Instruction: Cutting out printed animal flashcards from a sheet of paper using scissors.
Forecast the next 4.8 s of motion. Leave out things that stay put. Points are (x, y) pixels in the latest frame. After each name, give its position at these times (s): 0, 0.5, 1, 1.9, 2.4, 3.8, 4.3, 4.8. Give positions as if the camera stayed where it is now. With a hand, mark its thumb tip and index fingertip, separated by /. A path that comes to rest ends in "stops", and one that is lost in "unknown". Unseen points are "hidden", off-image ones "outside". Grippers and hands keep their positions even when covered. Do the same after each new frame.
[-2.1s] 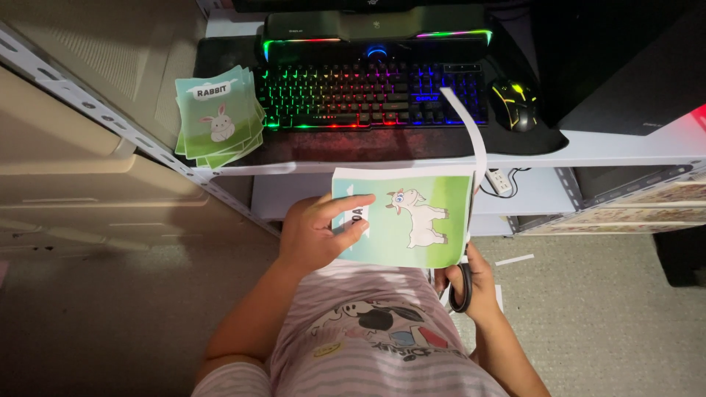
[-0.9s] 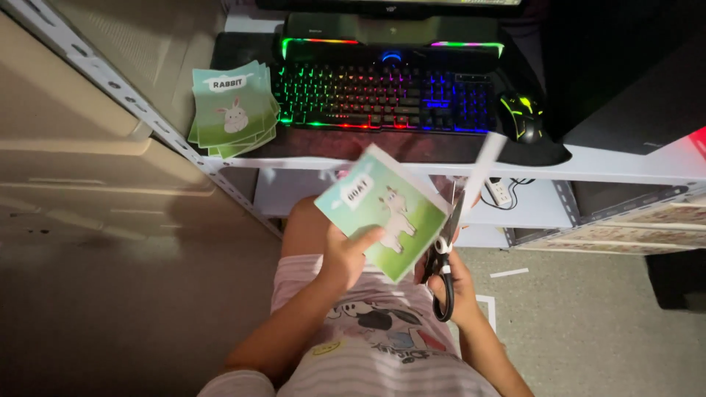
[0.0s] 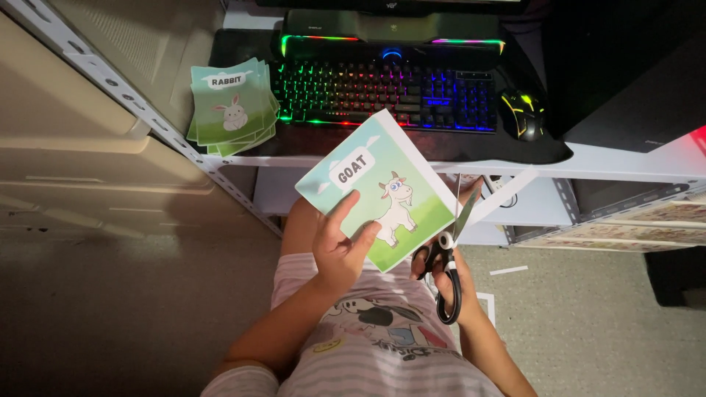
goat flashcard: (378, 191) (378, 193) (377, 189) (382, 170) (390, 166) (392, 166) (390, 165) (399, 182)
left hand: (379, 225)/(352, 197) (378, 227)/(352, 199) (375, 225)/(349, 195) (374, 204)/(356, 174) (377, 199)/(362, 168) (380, 198)/(366, 165) (381, 197)/(365, 162) (393, 215)/(384, 177)
right hand: (440, 274)/(426, 236) (441, 273)/(426, 237) (440, 275)/(422, 240) (435, 286)/(416, 252) (437, 289)/(418, 255) (435, 286)/(420, 262) (432, 286)/(421, 263) (437, 285)/(419, 257)

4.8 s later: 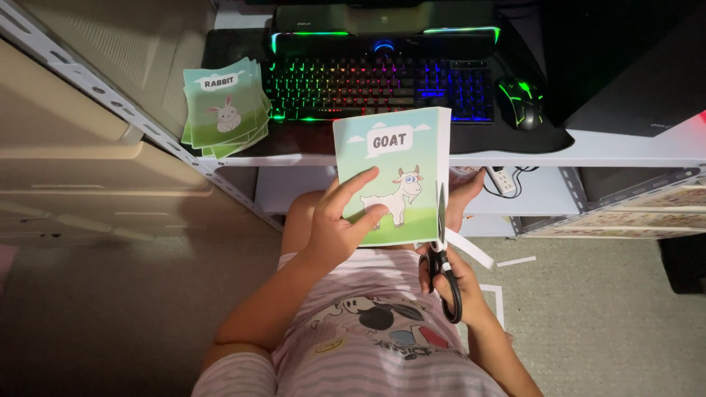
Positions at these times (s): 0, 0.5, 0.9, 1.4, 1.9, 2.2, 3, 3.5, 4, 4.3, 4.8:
goat flashcard: (392, 178) (392, 178) (389, 175) (389, 176) (383, 175) (383, 176) (382, 176) (391, 183) (399, 191) (399, 193) (405, 203)
black-handled scissors: (439, 250) (438, 250) (437, 251) (437, 250) (434, 254) (433, 254) (432, 254) (436, 255) (442, 257) (440, 258) (445, 264)
left hand: (387, 211)/(376, 173) (385, 210)/(374, 173) (385, 208)/(374, 173) (387, 209)/(375, 175) (382, 211)/(369, 174) (383, 212)/(371, 173) (382, 208)/(369, 167) (384, 216)/(373, 177) (389, 224)/(379, 185) (388, 228)/(378, 190) (393, 237)/(385, 196)
right hand: (435, 280)/(417, 252) (432, 277)/(418, 250) (436, 281)/(416, 254) (435, 283)/(417, 255) (439, 288)/(415, 263) (436, 287)/(414, 263) (432, 287)/(414, 265) (435, 284)/(416, 263) (435, 281)/(417, 257) (432, 279)/(416, 261) (424, 272)/(417, 261)

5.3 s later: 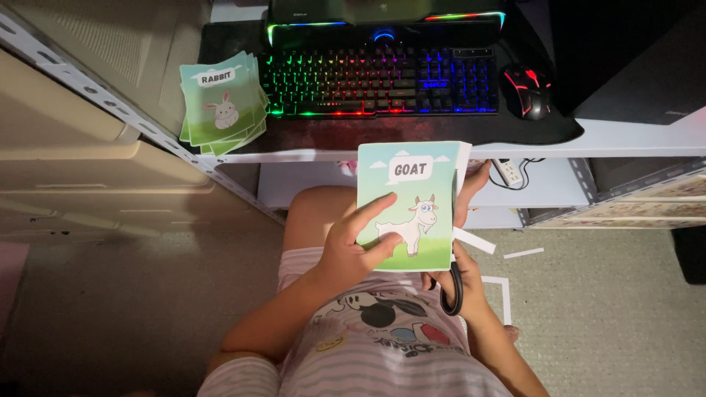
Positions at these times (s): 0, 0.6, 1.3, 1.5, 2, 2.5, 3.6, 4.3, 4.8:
goat flashcard: (408, 206) (408, 207) (410, 219) (413, 223) (417, 232) (417, 236) (405, 237) (409, 244) (407, 243)
black-handled scissors: (453, 258) (453, 259) (456, 262) (460, 261) (464, 244) (464, 240) stops
left hand: (397, 237)/(389, 193) (398, 238)/(389, 194) (401, 247)/(394, 204) (403, 252)/(397, 209) (404, 259)/(404, 217) (401, 261)/(404, 221) (387, 263)/(393, 220) (392, 270)/(399, 226) (388, 267)/(397, 225)
right hand: (428, 267)/(424, 253) (427, 266)/(427, 252) (436, 263)/(436, 238) (436, 264)/(435, 235) (441, 253)/(438, 232) (444, 253)/(443, 234) (446, 263)/(443, 247) (445, 258)/(442, 238) (449, 265)/(447, 257)

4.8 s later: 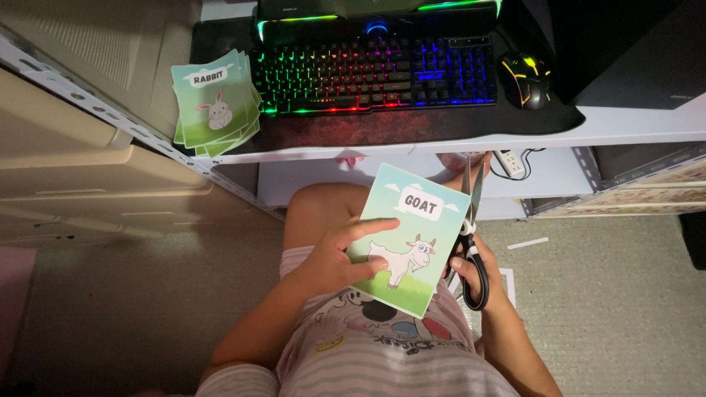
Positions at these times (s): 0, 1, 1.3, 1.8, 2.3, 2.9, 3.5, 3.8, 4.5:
goat flashcard: (403, 239) (399, 240) (401, 239) (397, 236) (395, 235) (393, 234) (409, 233) (404, 228) (387, 237)
black-handled scissors: (467, 234) (463, 237) (465, 239) (466, 239) (469, 244) (476, 254) (491, 265) (500, 255) (474, 264)
left hand: (385, 265)/(392, 222) (374, 258)/(383, 212) (376, 257)/(385, 211) (377, 254)/(386, 208) (372, 250)/(387, 204) (373, 247)/(391, 204) (385, 235)/(416, 204) (387, 241)/(410, 203) (374, 246)/(393, 207)
right hand: (447, 260)/(446, 251) (452, 266)/(442, 244) (454, 269)/(443, 245) (456, 270)/(447, 247) (459, 276)/(450, 252) (469, 283)/(462, 266) (488, 293)/(477, 275) (493, 282)/(484, 266) (486, 304)/(460, 278)

